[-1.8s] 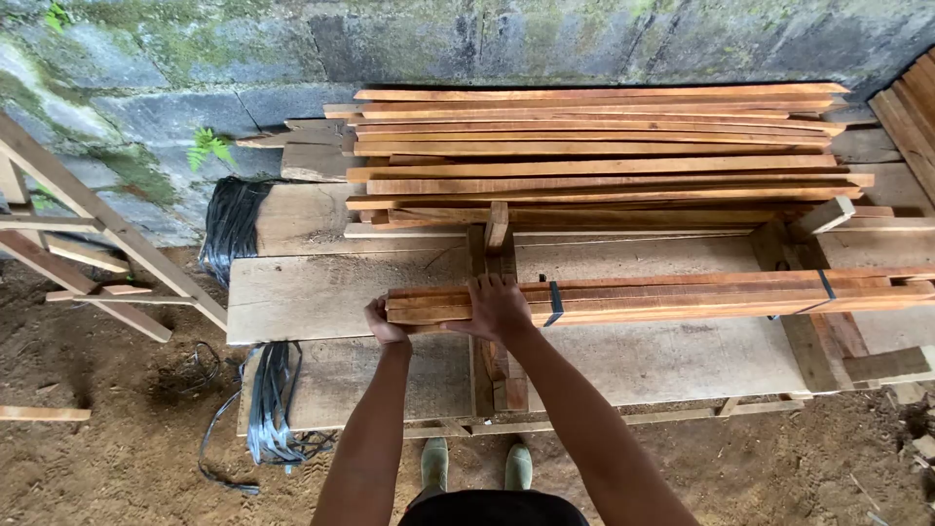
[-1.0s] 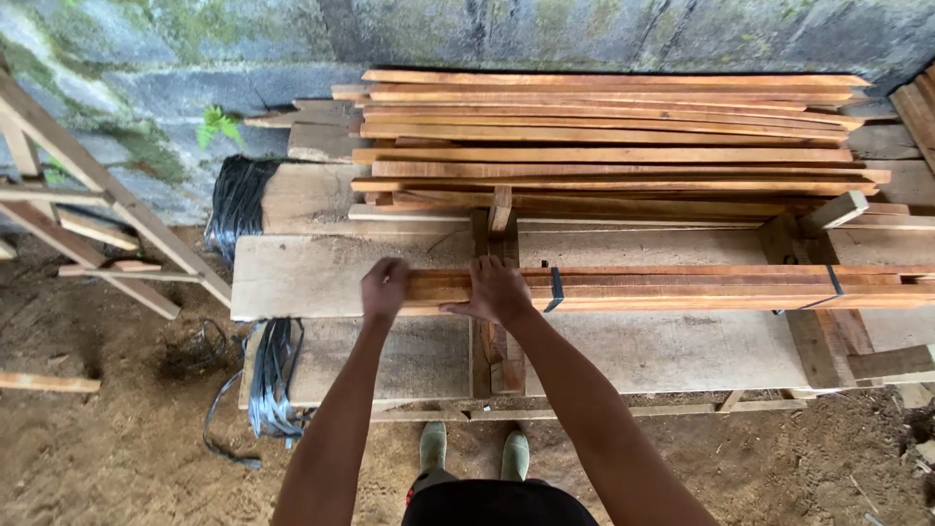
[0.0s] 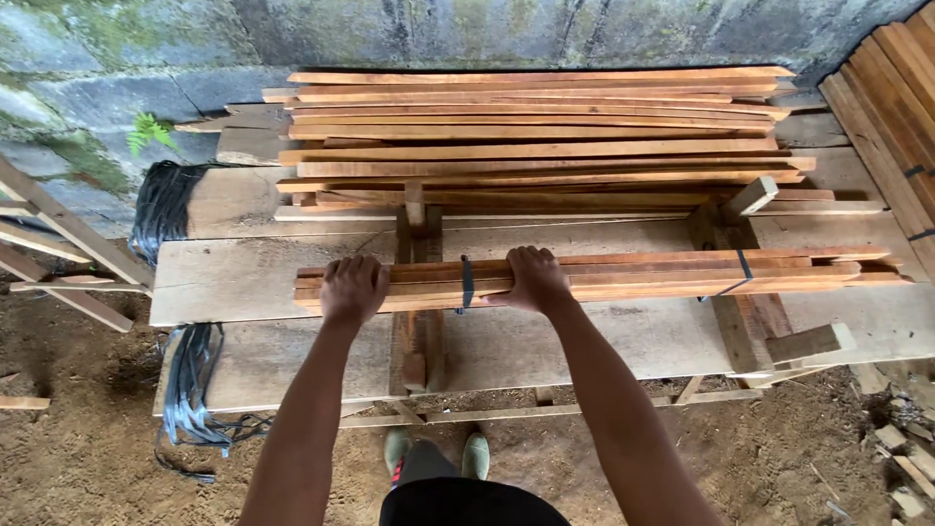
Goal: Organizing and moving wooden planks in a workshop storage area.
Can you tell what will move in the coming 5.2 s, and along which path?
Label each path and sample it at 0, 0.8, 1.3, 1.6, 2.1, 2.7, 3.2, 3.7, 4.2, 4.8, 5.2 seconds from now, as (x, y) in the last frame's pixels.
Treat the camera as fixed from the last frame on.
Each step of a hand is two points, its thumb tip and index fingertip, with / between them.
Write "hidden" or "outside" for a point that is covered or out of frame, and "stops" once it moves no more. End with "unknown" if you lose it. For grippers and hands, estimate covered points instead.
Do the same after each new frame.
tied bundle of wooden slats: (602, 278) (604, 277) (602, 280) (596, 281) (604, 278) (601, 286) (608, 296) (604, 273) stops
left hand: (383, 269)/(371, 274) (404, 269)/(383, 278) (509, 306)/(488, 267) (503, 309)/(489, 269) (569, 302)/(542, 266) (572, 306)/(536, 269) (582, 315)/(539, 281) (572, 273)/(548, 242) (600, 275)/(594, 247) (510, 312)/(531, 258) (498, 305)/(529, 257)
right hand: (490, 306)/(514, 267) (490, 302)/(514, 265) (532, 306)/(522, 262) (589, 303)/(585, 264) (666, 295)/(683, 257) (665, 304)/(680, 268) (680, 314)/(686, 281) (668, 264)/(678, 241) (595, 272)/(595, 244) (680, 299)/(685, 246) (680, 297)/(686, 246)

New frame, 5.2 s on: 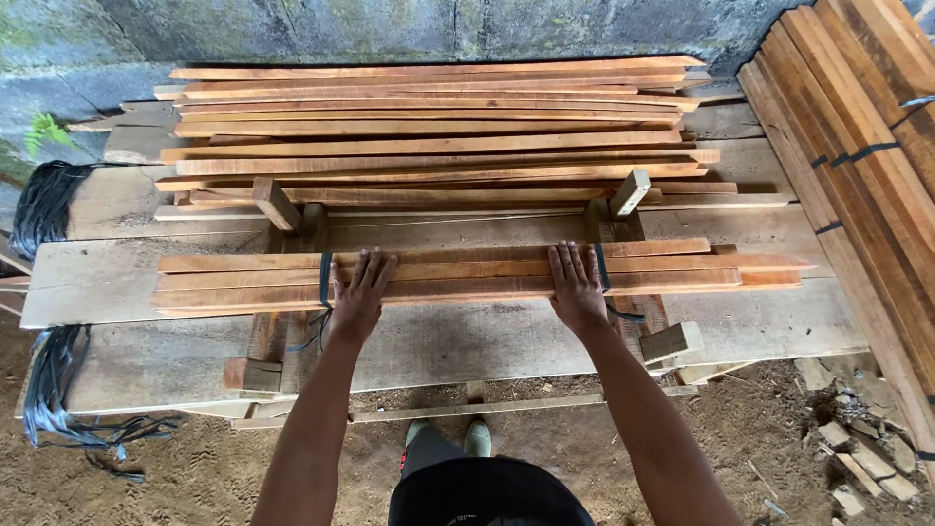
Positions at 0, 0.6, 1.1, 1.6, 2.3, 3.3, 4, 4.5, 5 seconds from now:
left hand: (373, 306)/(394, 257) (359, 303)/(385, 261) (365, 306)/(389, 259) (371, 291)/(370, 236) (440, 283)/(447, 237) (380, 294)/(376, 241) (395, 290)/(370, 242) (396, 292)/(365, 255) (399, 303)/(368, 263)
right hand: (556, 297)/(550, 245) (560, 292)/(548, 250) (571, 305)/(552, 259) (575, 273)/(565, 230) (479, 281)/(455, 238) (540, 286)/(539, 238) (528, 287)/(544, 240) (529, 287)/(545, 239) (530, 298)/(548, 254)

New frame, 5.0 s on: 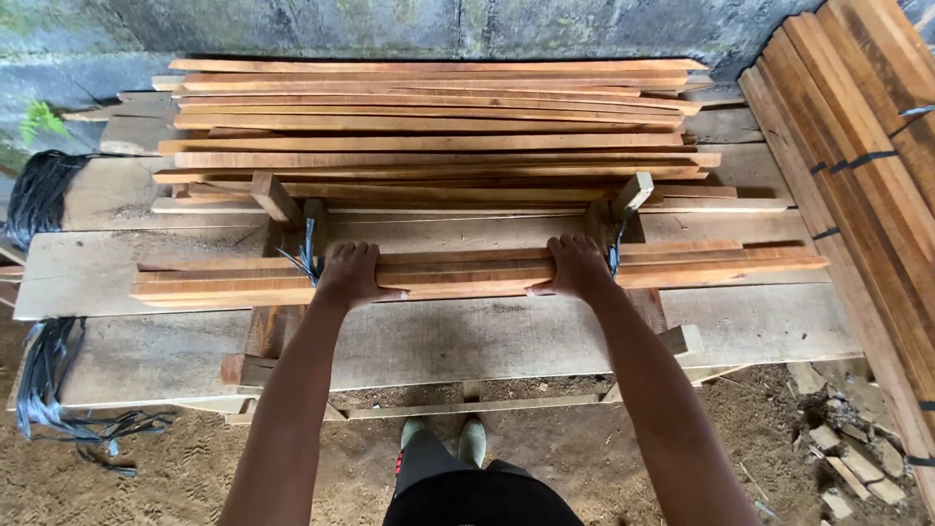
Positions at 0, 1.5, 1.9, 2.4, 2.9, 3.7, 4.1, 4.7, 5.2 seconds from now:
tied bundle of wooden slats: (466, 273) (466, 259) (464, 258) (461, 252) (448, 258) (440, 266) (445, 228) (523, 176) (640, 205)
left hand: (403, 298)/(372, 257) (404, 287)/(385, 237) (400, 282)/(382, 234) (400, 294)/(381, 254) (391, 278)/(403, 293) (360, 254)/(371, 280) (350, 212)/(356, 233) (415, 134)/(421, 157) (547, 133)/(528, 143)
right hand: (534, 295)/(553, 252) (520, 282)/(540, 228) (521, 283)/(539, 227) (524, 253)/(536, 225) (500, 218)/(521, 238) (478, 234)/(504, 257) (500, 201)/(536, 230) (571, 234)/(617, 187) (678, 275)/(735, 249)

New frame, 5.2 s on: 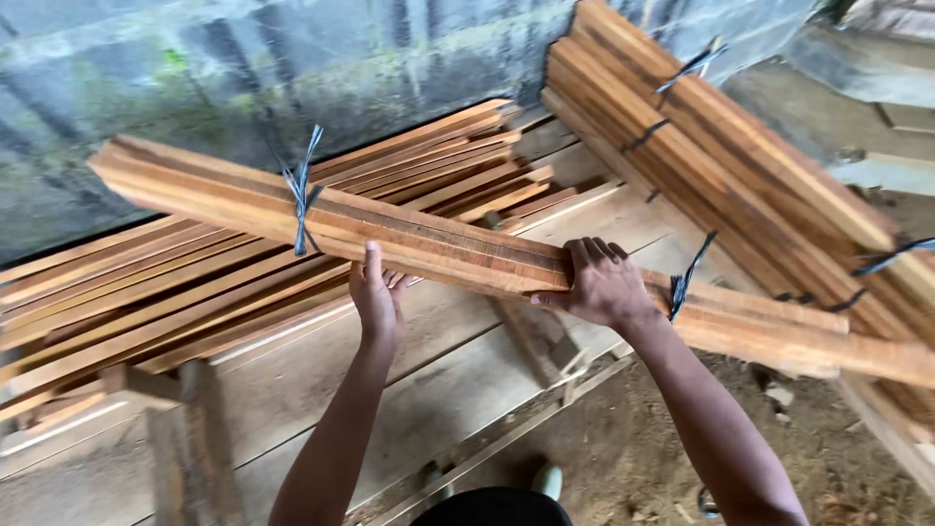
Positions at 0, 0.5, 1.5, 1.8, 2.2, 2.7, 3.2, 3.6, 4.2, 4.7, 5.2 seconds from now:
tied bundle of wooden slats: (482, 260) (624, 243) (688, 202) (707, 197) (705, 170) (691, 169) (705, 162) (707, 161) (702, 158) stops
left hand: (372, 239)/(367, 245) (548, 195)/(490, 214) (626, 143)/(587, 146) (641, 135)/(612, 143) (647, 108)/(612, 123) (665, 121)/(611, 118) (674, 117)/(624, 110) (674, 114)/(627, 108) (685, 125)/(637, 116) (737, 173)/(693, 198) (716, 189)/(677, 212)
right hand: (539, 304)/(572, 261) (671, 293)/(701, 266) (723, 251)/(754, 223) (733, 240)/(770, 216) (725, 209)/(761, 189) (696, 205)/(727, 188) (712, 195)/(743, 184) (714, 190)/(747, 179) (706, 183)/(760, 148) (706, 221)/(736, 188) (715, 206)/(756, 164)

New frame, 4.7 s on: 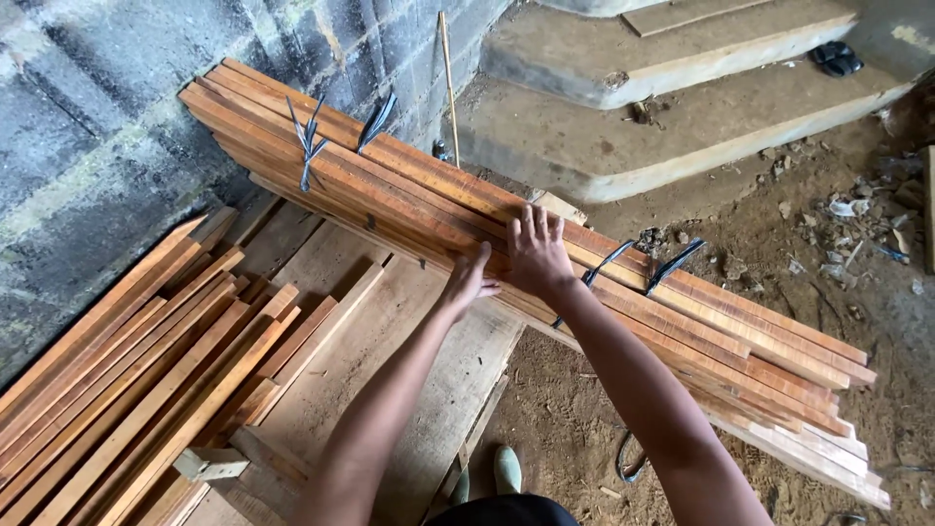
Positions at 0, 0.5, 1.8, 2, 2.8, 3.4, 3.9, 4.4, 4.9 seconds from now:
left hand: (491, 243)/(475, 260) (491, 246)/(475, 268) (377, 351)/(355, 319) (349, 383)/(320, 351) outside outside outside outside outside
right hand: (502, 277)/(518, 227) (491, 278)/(520, 204) (394, 354)/(401, 302) (373, 396)/(376, 340) outside outside outside outside outside

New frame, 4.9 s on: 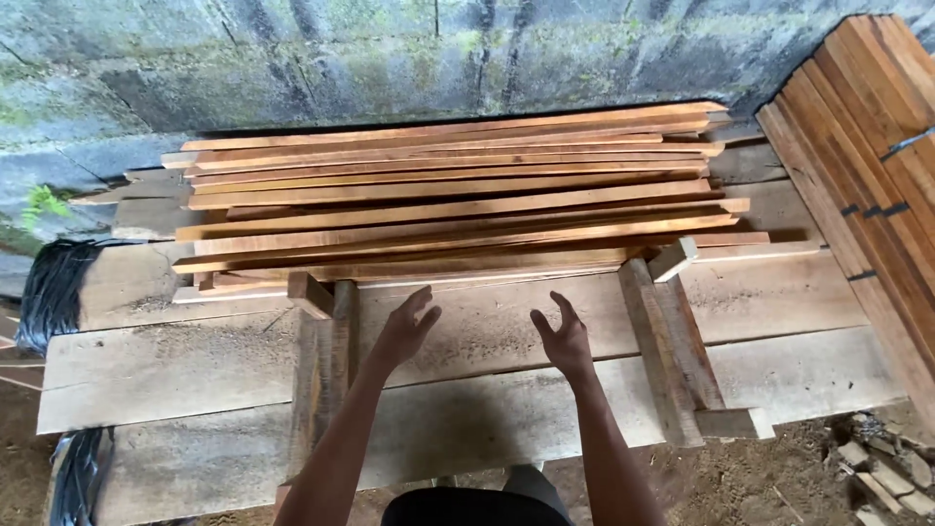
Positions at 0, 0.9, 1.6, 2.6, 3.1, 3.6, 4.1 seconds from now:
long thin wooden slat: (450, 209) (450, 209) (450, 209) (452, 238) (449, 236) (446, 234) (440, 230)
left hand: (441, 306)/(430, 288) (427, 277)/(415, 268) (398, 235)/(387, 213) (402, 242)/(384, 234) (402, 241)/(384, 232) (403, 244)/(385, 226) (380, 245)/(376, 218)
right hand: (531, 312)/(550, 294) (525, 270)/(542, 252) (521, 222)/(535, 197) (522, 232)/(536, 214) (519, 232)/(538, 213) (520, 230)/(536, 207) (546, 234)/(554, 207)

